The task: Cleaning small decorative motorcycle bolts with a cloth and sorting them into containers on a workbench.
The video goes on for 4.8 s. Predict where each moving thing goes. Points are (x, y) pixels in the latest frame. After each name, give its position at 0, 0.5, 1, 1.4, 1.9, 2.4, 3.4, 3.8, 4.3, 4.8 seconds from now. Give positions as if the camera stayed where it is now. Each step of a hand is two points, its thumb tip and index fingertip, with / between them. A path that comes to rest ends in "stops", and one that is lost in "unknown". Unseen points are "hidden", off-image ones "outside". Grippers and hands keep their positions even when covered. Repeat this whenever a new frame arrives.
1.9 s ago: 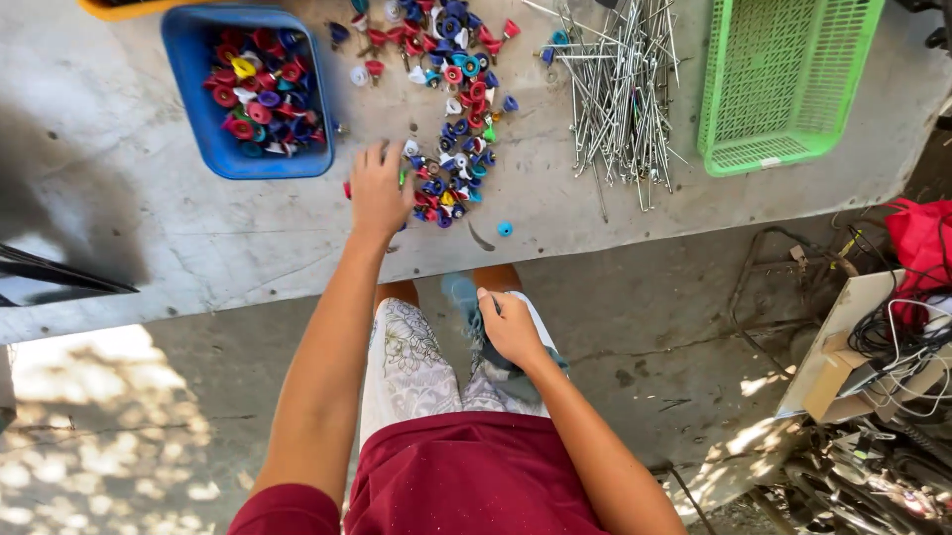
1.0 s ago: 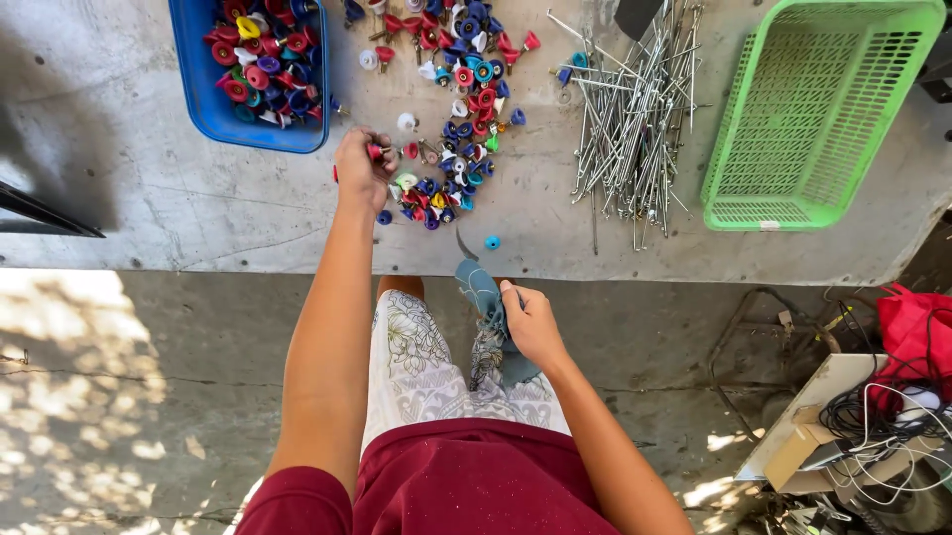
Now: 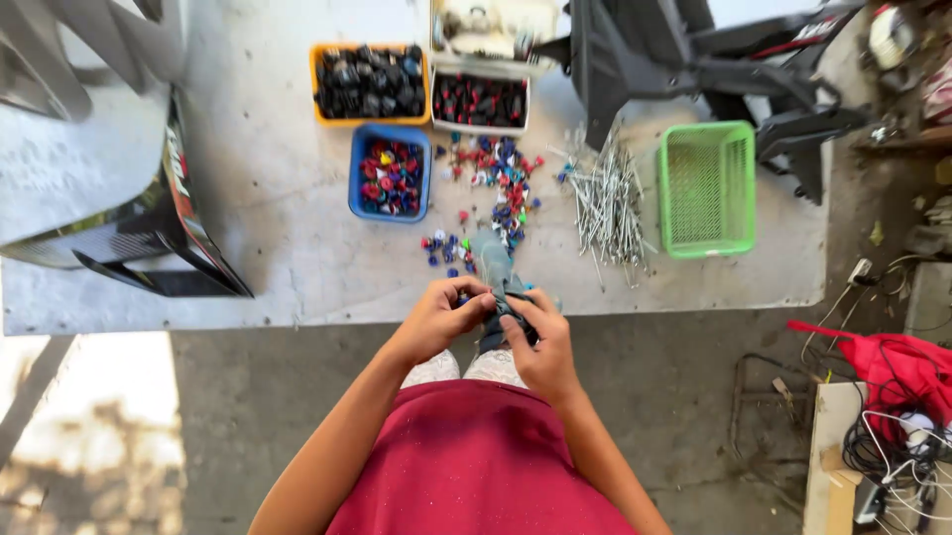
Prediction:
blue-grey cleaning cloth: (500, 282) (505, 299) (572, 288) (620, 285) (626, 276) (548, 283) (506, 300) (565, 294) (596, 222) (536, 256)
handful of colored bolts: (474, 300) (478, 286) (532, 245) (568, 237) (586, 247) (526, 278) hidden hidden hidden hidden
left hand: (496, 300)/(496, 304) (490, 285)/(485, 292) (549, 243)/(542, 250) (576, 228)/(577, 250) (572, 247)/(577, 225) (535, 267)/(536, 279) (456, 227)/(457, 232) (416, 201)/(424, 193) (565, 209)/(563, 202) (516, 215)/(513, 205)
right hand: (501, 316)/(498, 300) (487, 351)/(483, 332) (575, 267)/(581, 263) (607, 225)/(616, 240) (613, 243)/(606, 250) (537, 248)/(534, 251) (556, 250)/(540, 269) (597, 258)/(586, 276) (605, 237)/(602, 214) (535, 255)/(526, 242)

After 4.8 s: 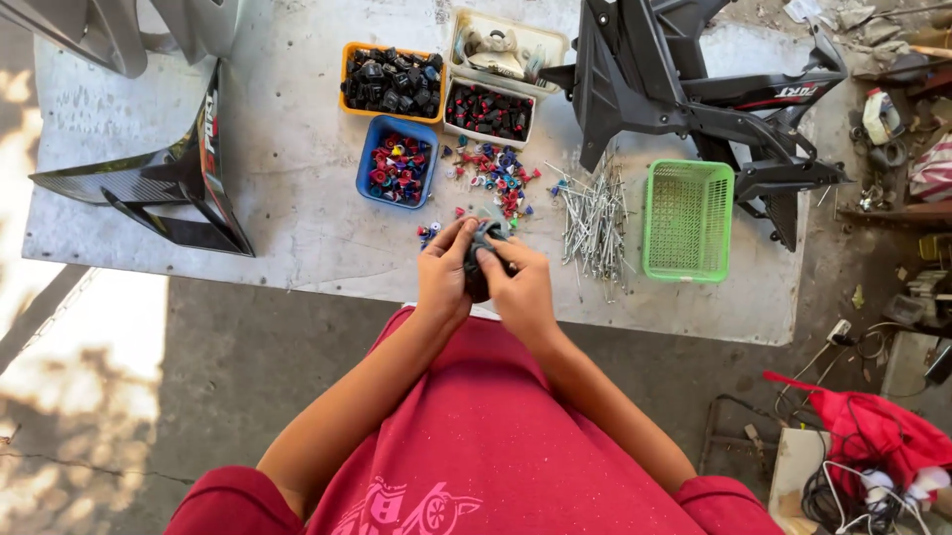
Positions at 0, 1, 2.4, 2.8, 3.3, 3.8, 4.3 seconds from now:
blue-grey cleaning cloth: (482, 256) (436, 337) (487, 295) (479, 294) (487, 258) (491, 309) (493, 290)
handful of colored bolts: hidden (469, 254) (469, 254) (478, 252) (470, 231) (461, 204) (482, 221)
left hand: (471, 223)/(471, 216) (466, 286)/(461, 299) (481, 281)/(484, 245) (465, 286)/(485, 260) (501, 233)/(486, 229) (453, 194)/(468, 198) (489, 212)/(493, 219)
right hand: (479, 253)/(474, 243) (458, 301)/(440, 321) (506, 287)/(498, 300) (498, 283)/(489, 292) (510, 255)/(500, 257) (523, 306)/(512, 308) (529, 278)/(515, 289)

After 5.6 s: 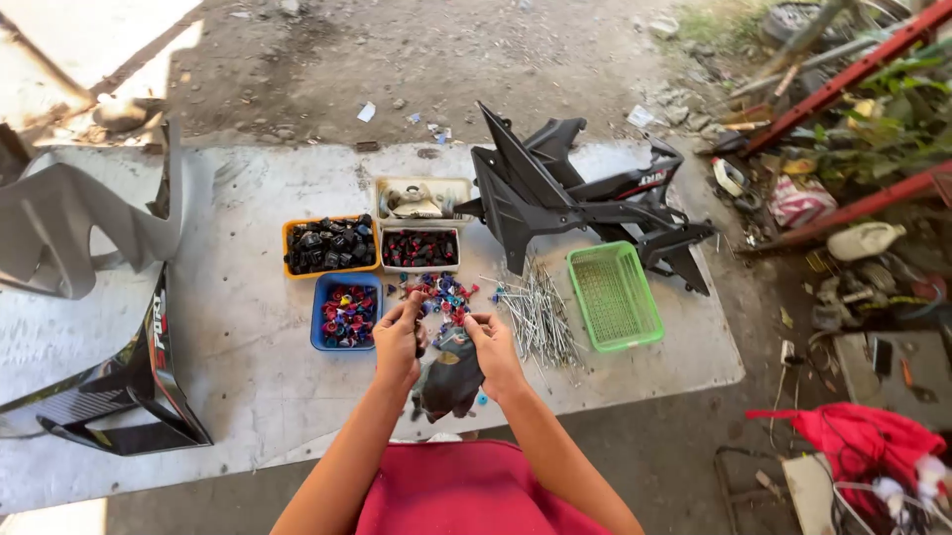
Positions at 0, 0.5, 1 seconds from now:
blue-grey cleaning cloth: (448, 372) (421, 367) (461, 349)
handful of colored bolts: (419, 318) (401, 338) hidden
left hand: (412, 292)/(419, 306) (405, 321)/(409, 340) (434, 320)/(442, 340)
right hand: (469, 316)/(465, 317) (420, 347)/(432, 329) (435, 345)/(442, 337)

